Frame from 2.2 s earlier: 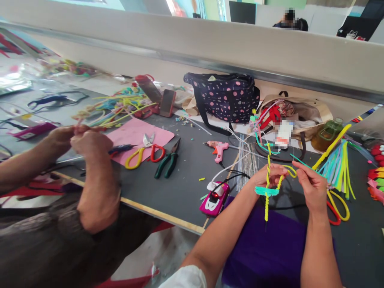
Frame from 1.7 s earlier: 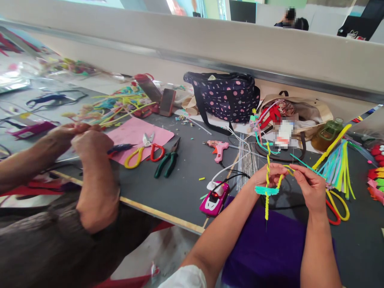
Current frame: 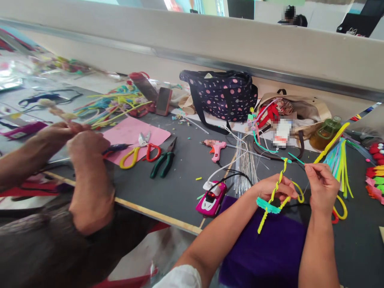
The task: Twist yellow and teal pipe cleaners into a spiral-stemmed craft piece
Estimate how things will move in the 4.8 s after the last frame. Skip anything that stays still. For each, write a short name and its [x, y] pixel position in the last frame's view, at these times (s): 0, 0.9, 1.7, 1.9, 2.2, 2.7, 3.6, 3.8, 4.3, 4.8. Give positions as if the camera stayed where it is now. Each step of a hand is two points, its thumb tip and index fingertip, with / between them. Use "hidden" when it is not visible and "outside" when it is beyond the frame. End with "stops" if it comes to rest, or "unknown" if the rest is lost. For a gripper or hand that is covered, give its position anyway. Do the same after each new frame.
yellow and teal twisted pipe cleaner craft: [271, 200] [264, 186] [266, 187] [267, 187] [267, 189] [268, 189] [267, 189] [267, 188] [271, 189] [272, 191]
left hand: [298, 199]/[296, 198] [283, 169]/[282, 173] [283, 171]/[282, 171] [283, 169]/[282, 171] [284, 171]/[282, 173] [286, 171]/[284, 173] [286, 174]/[283, 176] [286, 174]/[284, 174] [288, 174]/[283, 176] [291, 177]/[288, 178]
right hand: [308, 167]/[306, 168] [291, 172]/[289, 168] [295, 170]/[293, 168] [293, 169]/[298, 171] [293, 168]/[304, 169] [289, 167]/[290, 168] [290, 170]/[294, 159] [289, 171]/[284, 167] [285, 170]/[285, 165] [286, 171]/[287, 173]

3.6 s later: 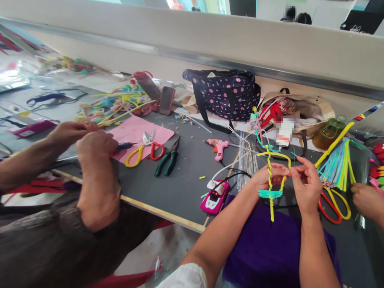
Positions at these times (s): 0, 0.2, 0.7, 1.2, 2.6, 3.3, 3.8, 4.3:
left hand: [290, 173]/[287, 175] [290, 173]/[287, 173] [292, 173]/[287, 175] [295, 176]/[292, 177] [285, 164]/[282, 166] [287, 167]/[285, 169] stops
right hand: [294, 170]/[298, 158] [293, 170]/[288, 166] [289, 169]/[289, 164] [290, 170]/[291, 172] [329, 171]/[318, 166] [311, 165]/[314, 161] [315, 163]/[317, 166] [319, 158]/[317, 162]

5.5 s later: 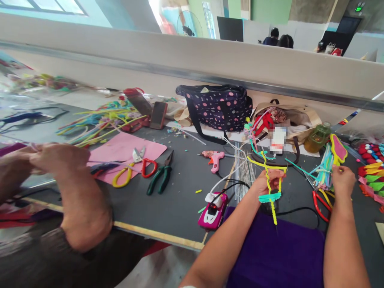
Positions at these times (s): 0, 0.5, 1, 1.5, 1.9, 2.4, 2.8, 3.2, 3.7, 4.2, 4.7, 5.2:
yellow and teal twisted pipe cleaner craft: [270, 191] [270, 191] [271, 193] [271, 193] [270, 193] [272, 194] [272, 194] [270, 197] [270, 200] [266, 193] [267, 190] [268, 195]
left hand: [285, 174]/[283, 176] [285, 175]/[283, 178] [288, 176]/[284, 178] [285, 173]/[283, 175] [283, 172]/[282, 175] [285, 173]/[284, 176] [286, 175]/[285, 177] [288, 181]/[286, 183] [293, 187]/[289, 190] [285, 176]/[283, 180] [282, 170]/[280, 175] [288, 179]/[286, 180]
right hand: [335, 164]/[336, 168] [297, 169]/[297, 170] [289, 177]/[285, 171] [290, 175]/[287, 175] [289, 176]/[288, 177] [291, 171]/[291, 173] [288, 171]/[287, 173] [288, 175]/[289, 179] [292, 180]/[293, 185] [305, 171]/[304, 171] [311, 172]/[311, 163] [301, 171]/[296, 168]

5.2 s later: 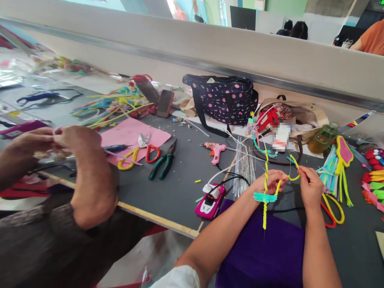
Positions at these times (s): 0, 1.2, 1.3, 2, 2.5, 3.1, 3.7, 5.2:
left hand: [287, 178]/[285, 179] [287, 176]/[284, 180] [288, 177]/[285, 181] [288, 178]/[285, 180] [281, 170]/[280, 173] [285, 174]/[282, 178] [285, 171]/[282, 175] [288, 174]/[286, 178]
right hand: [301, 171]/[297, 168] [290, 175]/[285, 172] [290, 175]/[285, 173] [303, 175]/[297, 176] [321, 177]/[320, 176] [288, 174]/[285, 171] [290, 172]/[289, 171] [289, 172]/[289, 172]

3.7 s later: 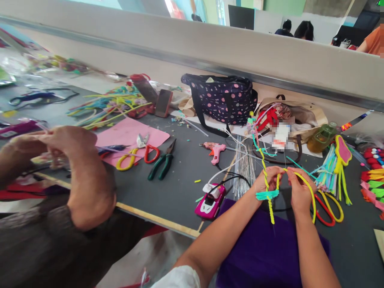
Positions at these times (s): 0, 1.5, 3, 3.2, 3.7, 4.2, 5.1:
yellow and teal twisted pipe cleaner craft: [268, 190] [270, 192] [280, 192] [278, 194] [274, 195] [283, 198] [274, 192]
left hand: [284, 170]/[281, 175] [287, 173]/[285, 177] [291, 178]/[289, 176] [289, 177]/[288, 178] [291, 179]/[288, 181] [294, 180]/[289, 180] [289, 172]/[286, 175]
right hand: [290, 171]/[289, 170] [288, 172]/[288, 171] [293, 174]/[292, 174] [291, 174]/[290, 173] [292, 175]/[290, 175] [292, 175]/[290, 176] [321, 172]/[318, 167]

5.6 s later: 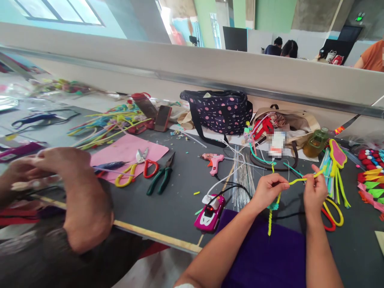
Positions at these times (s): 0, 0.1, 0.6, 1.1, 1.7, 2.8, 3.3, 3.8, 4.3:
yellow and teal twisted pipe cleaner craft: [273, 204] [272, 204] [269, 201] [268, 200] [267, 200] [265, 204] [264, 201] [265, 201] [267, 202]
left hand: [292, 185]/[289, 188] [291, 185]/[289, 188] [292, 191]/[292, 194] [288, 188]/[290, 193] [284, 185]/[287, 188] [283, 180]/[283, 185] [281, 179]/[281, 184] [285, 184]/[285, 188] [289, 186]/[288, 188]

